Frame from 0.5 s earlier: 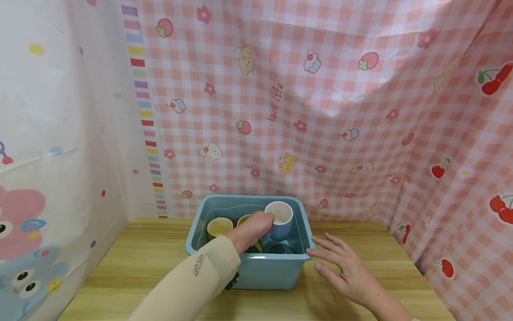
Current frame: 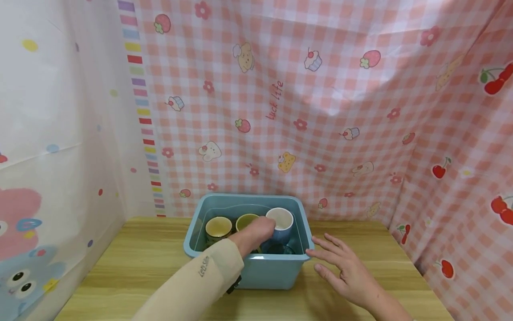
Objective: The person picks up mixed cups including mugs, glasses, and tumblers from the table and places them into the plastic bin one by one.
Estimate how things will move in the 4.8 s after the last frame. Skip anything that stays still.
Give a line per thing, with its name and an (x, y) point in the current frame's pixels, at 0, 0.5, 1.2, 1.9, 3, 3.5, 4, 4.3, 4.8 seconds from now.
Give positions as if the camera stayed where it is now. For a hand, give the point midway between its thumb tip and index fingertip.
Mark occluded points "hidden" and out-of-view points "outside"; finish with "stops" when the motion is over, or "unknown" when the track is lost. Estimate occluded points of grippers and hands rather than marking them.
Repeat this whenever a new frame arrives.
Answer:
blue mug with white interior: (280, 224) (282, 228) (284, 234) (284, 237) (284, 238) (284, 238) stops

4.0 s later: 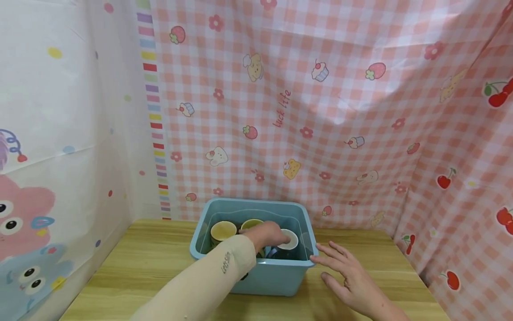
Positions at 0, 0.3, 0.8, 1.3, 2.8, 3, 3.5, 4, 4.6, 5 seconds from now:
left hand: (282, 236) (282, 236) (283, 231) (290, 223) (280, 210) (277, 209) (269, 209) (256, 208) (245, 211) (237, 212)

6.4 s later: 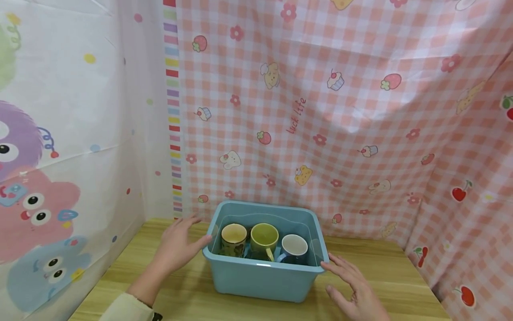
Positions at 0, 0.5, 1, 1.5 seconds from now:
left hand: (207, 223) (199, 228) (198, 233) (198, 237)

